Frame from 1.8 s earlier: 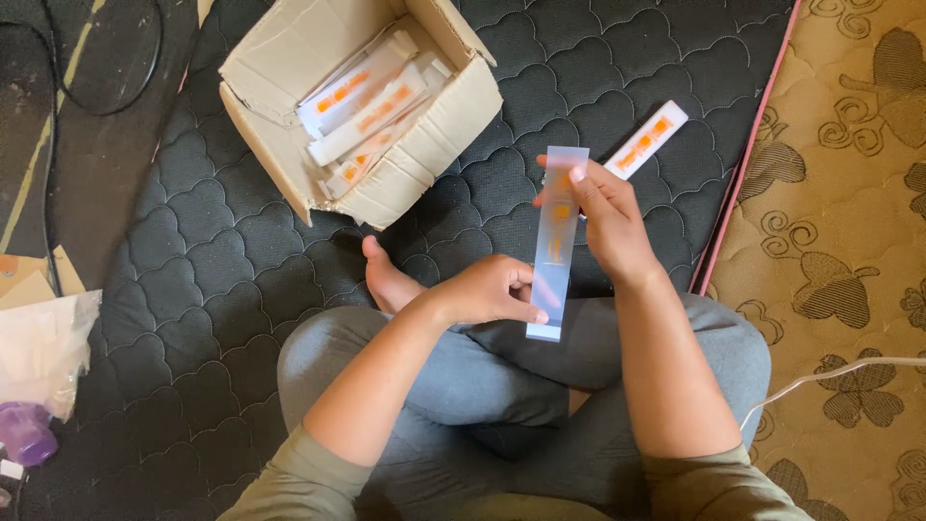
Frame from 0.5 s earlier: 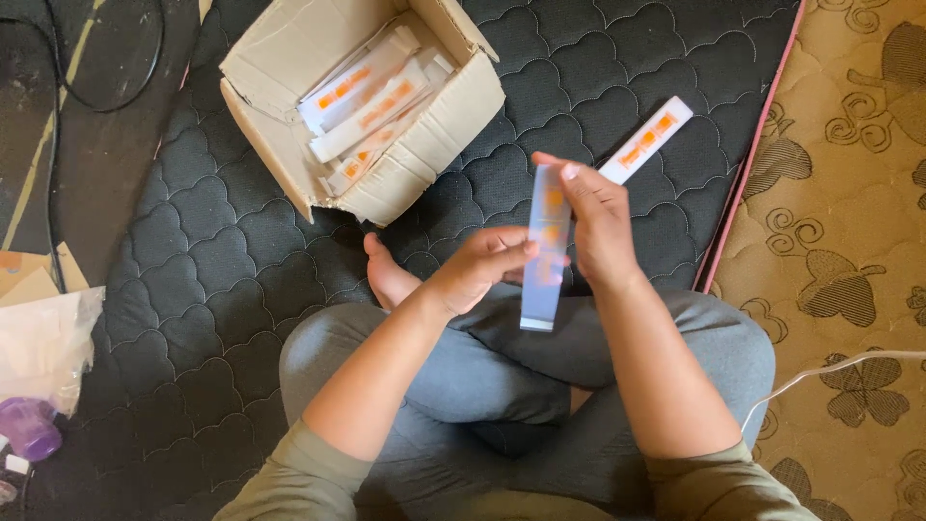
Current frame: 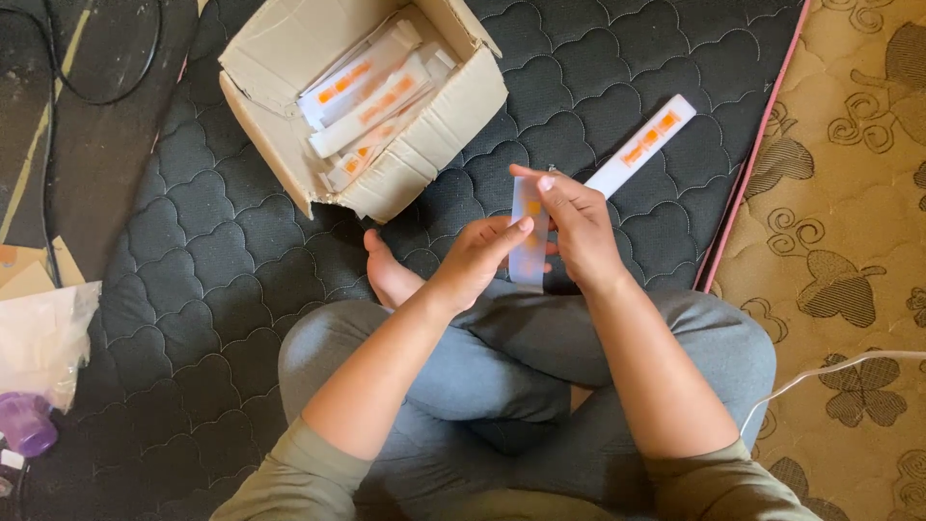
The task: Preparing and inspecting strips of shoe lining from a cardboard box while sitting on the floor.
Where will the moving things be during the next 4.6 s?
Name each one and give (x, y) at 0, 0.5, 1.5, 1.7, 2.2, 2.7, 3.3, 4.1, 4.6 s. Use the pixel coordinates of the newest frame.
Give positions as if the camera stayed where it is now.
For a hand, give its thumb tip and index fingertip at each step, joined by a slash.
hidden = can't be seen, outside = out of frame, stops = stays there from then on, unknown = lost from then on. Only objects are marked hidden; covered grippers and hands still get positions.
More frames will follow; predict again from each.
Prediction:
translucent strip with orange print: (528, 240) (516, 244) (538, 237) (543, 237) (543, 244) (549, 238) (552, 234) (548, 214) (548, 181)
left hand: (544, 221)/(542, 251) (522, 207)/(537, 225) (546, 258)/(542, 267) (547, 269)/(541, 274) (547, 291)/(540, 292) (544, 311)/(527, 313) (542, 327)/(520, 323) (539, 296)/(526, 294) (482, 226)/(482, 219)
right hand: (540, 179)/(516, 171) (527, 190)/(521, 190) (550, 174)/(544, 176) (555, 170)/(550, 171) (564, 164)/(559, 169) (580, 157)/(573, 161) (587, 154)/(579, 160) (592, 148)/(584, 150) (630, 169)/(628, 166)

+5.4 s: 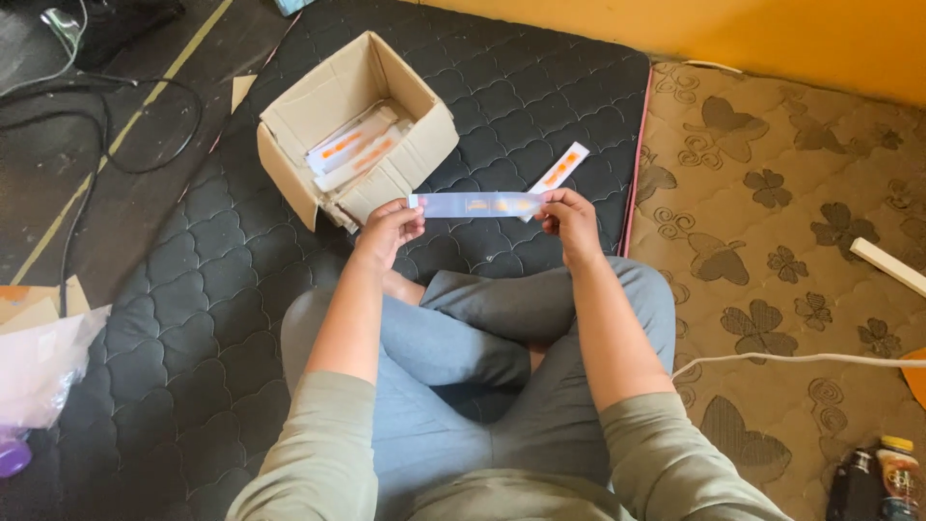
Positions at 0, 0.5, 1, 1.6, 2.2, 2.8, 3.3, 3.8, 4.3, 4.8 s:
translucent strip with orange print: (477, 205) (483, 219) (487, 182) (494, 163) (512, 194) (512, 192) (517, 191) (520, 187) (514, 183) (496, 181)
left hand: (423, 209)/(422, 204) (410, 218)/(431, 208) (440, 202)/(437, 190) (432, 181)/(425, 165) (459, 194)/(454, 171) (469, 192)/(463, 166) (462, 194)/(458, 171) (455, 188)/(451, 167) (450, 183)/(445, 166) (431, 180)/(427, 166)
right hand: (544, 207)/(543, 199) (542, 207)/(535, 205) (534, 176)/(526, 149) (544, 146)/(522, 141) (467, 189)/(459, 170) (468, 186)/(455, 178) (474, 184)/(459, 175) (481, 175)/(464, 169) (485, 169)/(465, 164) (491, 163)/(468, 160)

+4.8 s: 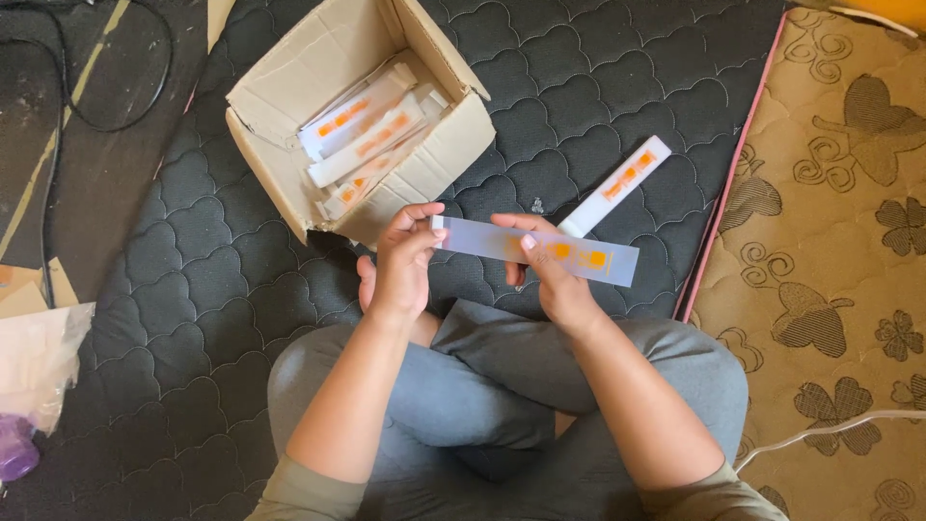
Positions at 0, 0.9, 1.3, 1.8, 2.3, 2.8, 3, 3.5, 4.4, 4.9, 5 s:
translucent strip with orange print: (532, 249) (471, 235) (454, 228) (440, 215) (435, 209) (418, 230) (400, 244) (389, 252) (397, 252) (410, 251) (424, 248)
left hand: (445, 232)/(441, 206) (394, 219)/(366, 201) (377, 214)/(354, 205) (360, 206)/(336, 199) (357, 199)/(334, 181) (425, 224)/(452, 190) (471, 244)/(489, 213) (500, 263)/(495, 275) (483, 246)/(493, 240) (476, 247)/(481, 245) (473, 247)/(482, 244)
right hand: (528, 239)/(497, 218) (528, 240)/(497, 216) (532, 238)/(501, 214) (530, 230)/(509, 210) (531, 228)/(517, 208) (517, 239)/(503, 218) (501, 252)/(488, 228) (493, 265)/(476, 239) (499, 259)/(483, 231) (508, 256)/(492, 227) (512, 255)/(496, 227)

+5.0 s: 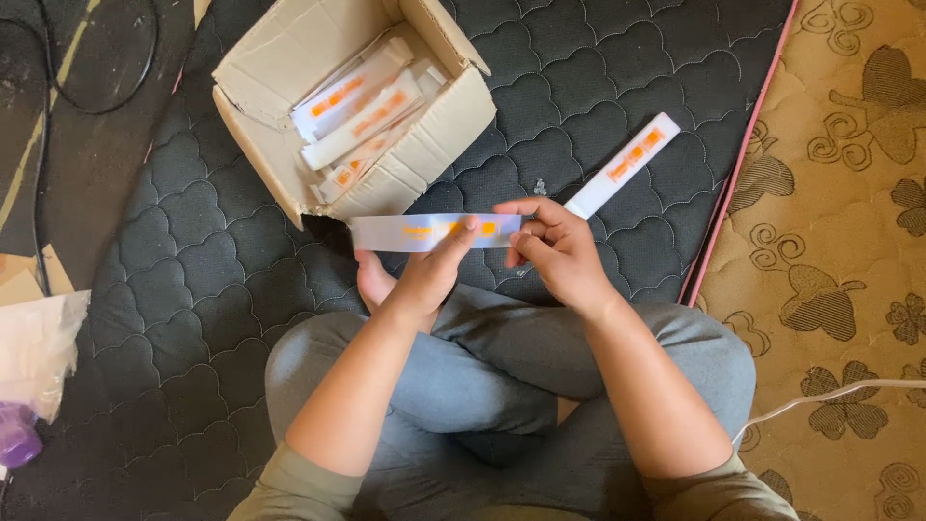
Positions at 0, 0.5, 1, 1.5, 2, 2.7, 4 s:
translucent strip with orange print: (421, 232) (441, 229) (457, 222) (466, 217) (476, 213) (489, 206) (490, 201)
left hand: (472, 230)/(482, 227) (496, 201)/(486, 205) (478, 203)/(486, 204) (464, 201)/(478, 198) (450, 198)/(470, 194) (415, 190)/(449, 180) (421, 185)/(421, 176)
right hand: (513, 238)/(496, 209) (531, 232)/(514, 206) (553, 223)/(536, 198) (567, 219)/(550, 194) (581, 214)/(567, 189) (592, 210)/(580, 185) (591, 199)/(583, 180)

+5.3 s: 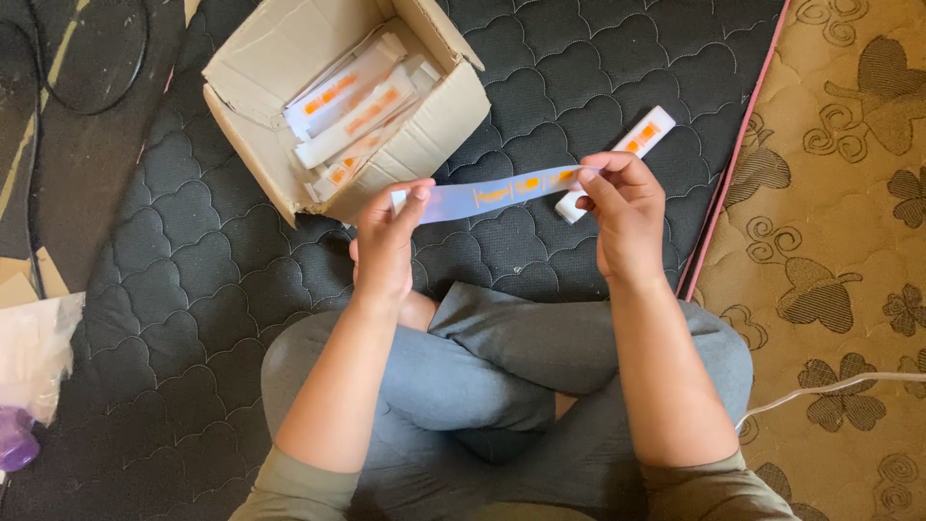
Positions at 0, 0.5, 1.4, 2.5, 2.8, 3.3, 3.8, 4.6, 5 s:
translucent strip with orange print: (492, 194) (552, 214) (537, 218) (504, 211) (505, 204) (516, 210) (532, 240) (534, 253) (532, 250)
left hand: (426, 185)/(428, 177) (487, 244)/(492, 238) (522, 299)/(522, 290) (506, 271)/(507, 261) (510, 276)/(509, 266) (514, 294)/(513, 284) (520, 323)/(520, 313) (521, 335)/(522, 325) (532, 303)/(546, 278)
right hand: (580, 172)/(585, 160) (614, 165)/(635, 139) (525, 221)/(519, 188) (511, 252)/(498, 197) (516, 243)/(510, 188) (521, 222)/(526, 172) (540, 197)/(547, 163) (558, 167)/(556, 158) (559, 164)/(558, 158)

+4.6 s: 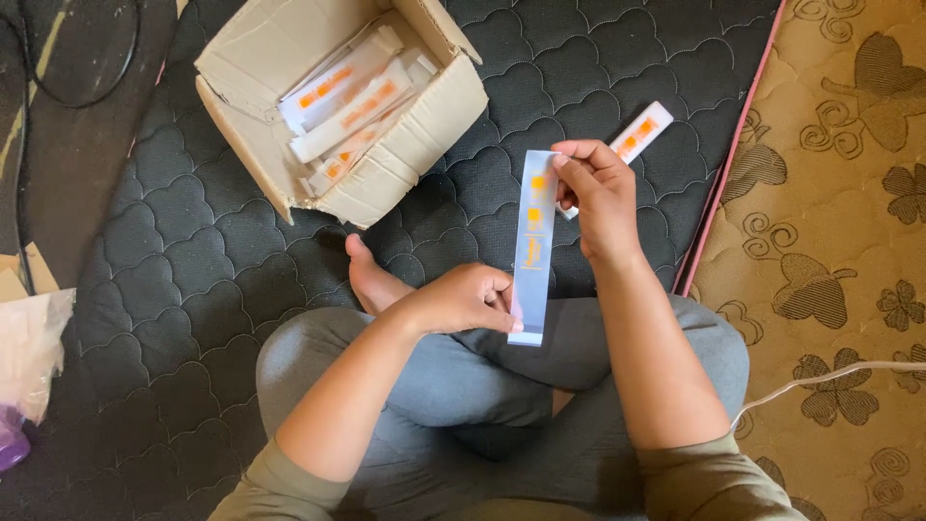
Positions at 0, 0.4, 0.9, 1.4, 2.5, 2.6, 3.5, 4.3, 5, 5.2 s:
translucent strip with orange print: (534, 247) (532, 244) (509, 250) (520, 247) (538, 245) (539, 244) (543, 174) (544, 178) (530, 186) (549, 162)
left hand: (521, 330)/(521, 320) (533, 297)/(546, 273) (524, 239)/(528, 251) (538, 257)/(538, 269) (539, 336)/(525, 334) (539, 338)/(530, 333) (466, 203)/(471, 202) (469, 211)/(463, 196) (469, 235)/(468, 211) (489, 220)/(482, 195)
right hand: (559, 161)/(556, 152) (560, 158)/(559, 152) (527, 183)/(527, 176) (541, 173)/(541, 166) (568, 156)/(567, 152) (571, 156)/(570, 151) (651, 159)/(655, 133) (642, 162)/(640, 134) (612, 161)/(609, 151) (643, 146)/(641, 135)

